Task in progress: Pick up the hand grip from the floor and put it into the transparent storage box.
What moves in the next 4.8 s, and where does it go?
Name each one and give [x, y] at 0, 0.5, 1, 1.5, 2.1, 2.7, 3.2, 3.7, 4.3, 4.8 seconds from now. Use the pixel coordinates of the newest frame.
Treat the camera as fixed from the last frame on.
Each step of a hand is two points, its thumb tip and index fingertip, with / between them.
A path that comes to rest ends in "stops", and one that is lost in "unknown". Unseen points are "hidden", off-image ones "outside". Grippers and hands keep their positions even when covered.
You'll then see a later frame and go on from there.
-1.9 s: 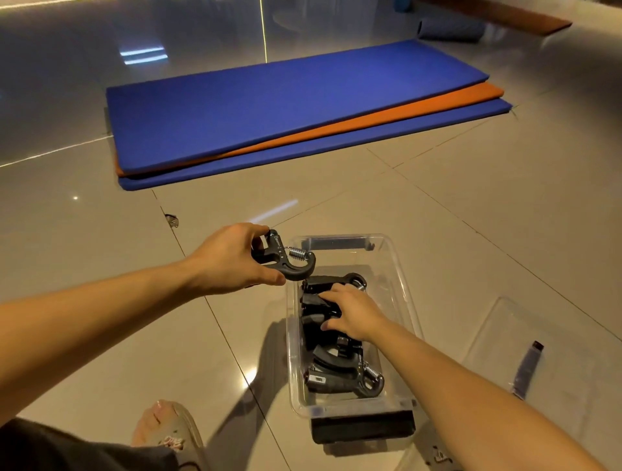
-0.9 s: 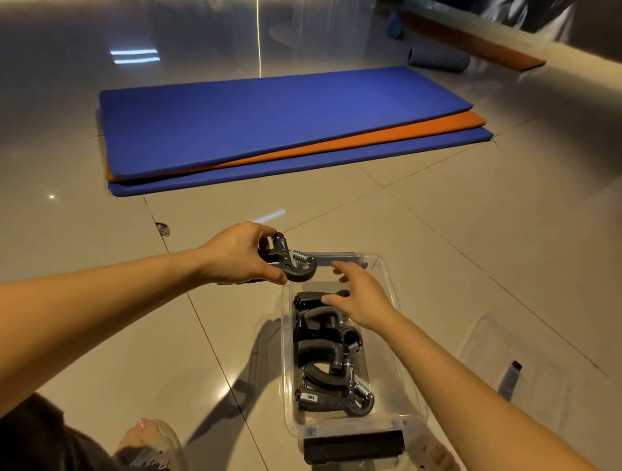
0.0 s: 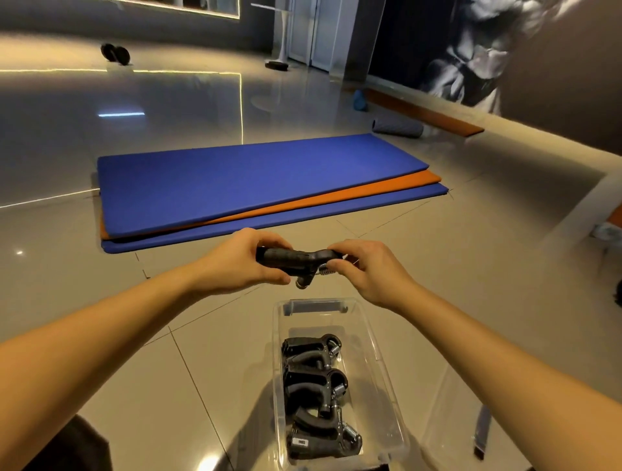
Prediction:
black hand grip: [301, 263] [325, 271] [324, 279] [326, 295] [314, 337] [307, 346] stops
left hand: [290, 278]/[296, 254] [307, 292]/[307, 238] [310, 291]/[311, 246] [312, 315]/[305, 260] [287, 373]/[277, 308] [284, 370]/[276, 308] [286, 372]/[278, 311] [217, 387]/[196, 348] unknown
right hand: [329, 260]/[322, 254] [357, 248]/[349, 254] [319, 293]/[322, 259] [325, 307]/[327, 277] [315, 345]/[315, 325] [309, 351]/[309, 329] [313, 342]/[317, 322] [251, 328]/[258, 311] unknown

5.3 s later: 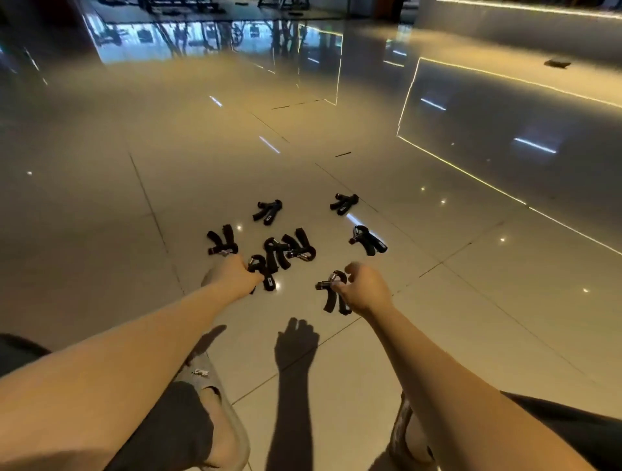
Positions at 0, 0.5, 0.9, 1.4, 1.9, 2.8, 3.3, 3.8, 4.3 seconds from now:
black hand grip: [261, 272] [261, 272] [257, 274] [260, 278] [295, 251] hidden hidden hidden hidden
black hand grip: [334, 292] [332, 281] [335, 287] [331, 288] [362, 259] hidden hidden hidden hidden
left hand: [263, 274]/[249, 276] [273, 273]/[249, 267] [281, 284]/[248, 274] [280, 285]/[251, 278] [312, 282]/[279, 249] unknown
right hand: [331, 279]/[345, 270] [322, 294]/[338, 281] [323, 301]/[344, 294] [331, 302]/[342, 295] [355, 278]/[376, 261] unknown

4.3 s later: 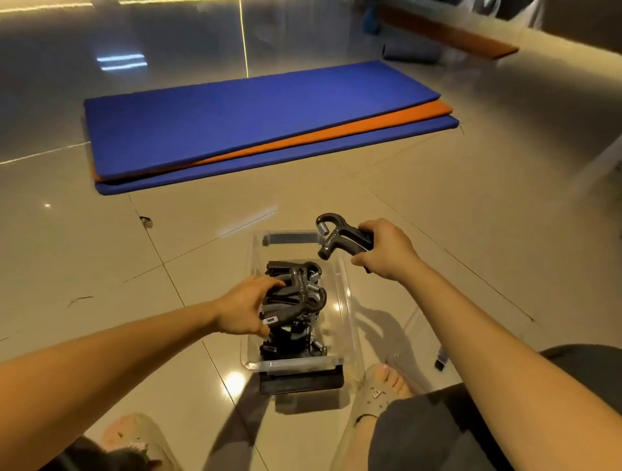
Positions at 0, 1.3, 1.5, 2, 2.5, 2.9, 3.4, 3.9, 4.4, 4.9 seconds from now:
black hand grip: [294, 302] [296, 339] [295, 338] [293, 343] stops
black hand grip: [344, 238] [344, 252] [343, 252] [339, 245] [322, 219] [317, 225] [328, 230] [317, 248] [293, 302] [293, 308]
left hand: [273, 332]/[285, 285] [268, 346]/[294, 324] [274, 333]/[293, 327] [298, 244]/[301, 244] [299, 220]/[302, 211] [307, 218]/[313, 202] [323, 250]/[327, 206] [300, 261]/[308, 224] [281, 307]/[286, 285] [278, 312]/[283, 294]
right hand: [352, 260]/[355, 239] [350, 269]/[355, 243] [351, 270]/[355, 243] [346, 261]/[352, 242] [322, 231]/[338, 207] [355, 189]/[347, 211] [359, 223]/[359, 220] [350, 243]/[343, 232] [348, 303]/[347, 273] [344, 302]/[346, 272]

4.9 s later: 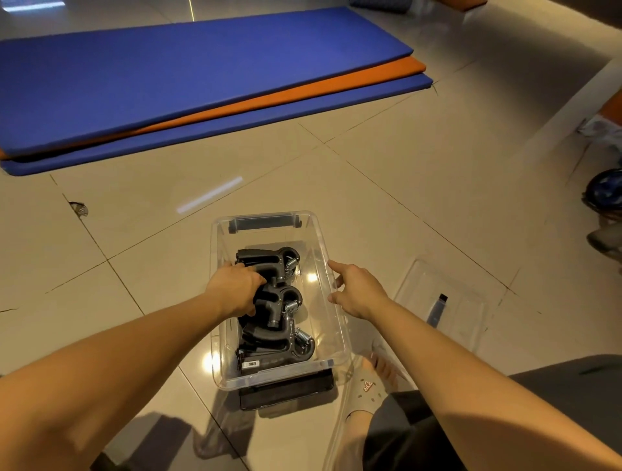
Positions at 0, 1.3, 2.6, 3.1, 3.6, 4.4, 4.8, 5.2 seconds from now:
left hand: [255, 309]/[259, 288] outside unknown
right hand: [329, 295]/[330, 259] outside unknown

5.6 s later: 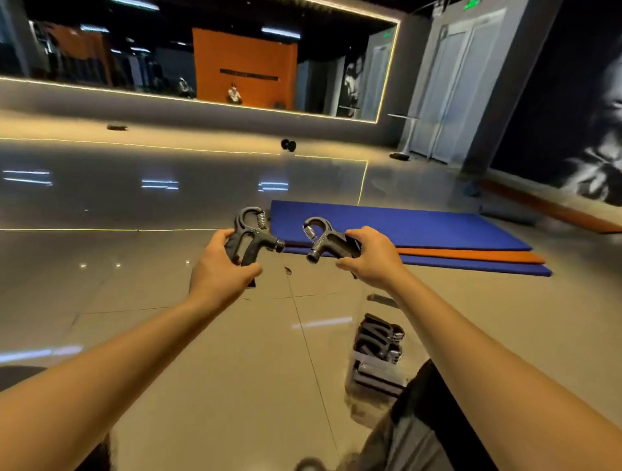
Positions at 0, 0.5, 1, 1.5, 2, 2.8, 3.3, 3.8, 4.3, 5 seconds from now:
black hand grip: [253, 239] [346, 247] [390, 251] [384, 267] [390, 306] [388, 318] [389, 317] [392, 302] stops
black hand grip: [329, 242] [418, 257] [442, 264] [433, 259] [434, 272] [427, 276] [429, 278] [423, 261] [407, 238] [408, 243]
left hand: [259, 266]/[240, 233] [347, 274]/[336, 242] [379, 273]/[378, 248] [373, 275]/[378, 261] [384, 311]/[387, 301] [375, 320]/[382, 308] [378, 320]/[384, 308] [402, 262]/[395, 253] [398, 241]/[396, 235] [396, 251]/[403, 242]
right hand: [334, 260]/[342, 242] [420, 276]/[426, 257] [445, 280]/[451, 267] [437, 271]/[442, 260] [437, 283]/[441, 276] [432, 286]/[433, 281] [435, 288]/[437, 282] [425, 271]/[430, 260] [405, 249]/[411, 237] [417, 243]/[416, 249]

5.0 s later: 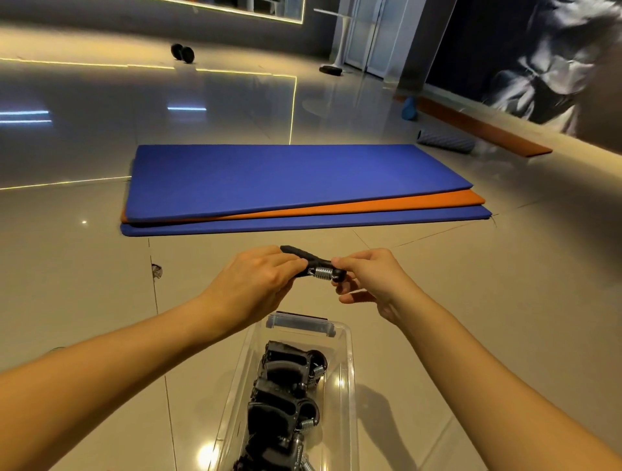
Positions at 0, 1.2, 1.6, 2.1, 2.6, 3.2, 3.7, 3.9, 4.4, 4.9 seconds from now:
black hand grip: [313, 266] [316, 317] [308, 356] [302, 363] [301, 365] [287, 383] hidden hidden hidden hidden
left hand: [291, 283]/[305, 263] [308, 328]/[311, 293] [300, 363]/[301, 329] [291, 365]/[296, 334] [284, 365]/[296, 335] [261, 355]/[262, 327] outside unknown
right hand: [333, 258]/[332, 267] [347, 300]/[339, 299] [344, 354]/[352, 332] [344, 361]/[349, 330] [345, 361]/[352, 329] [320, 336]/[331, 308] [64, 458]/[105, 386] outside unknown

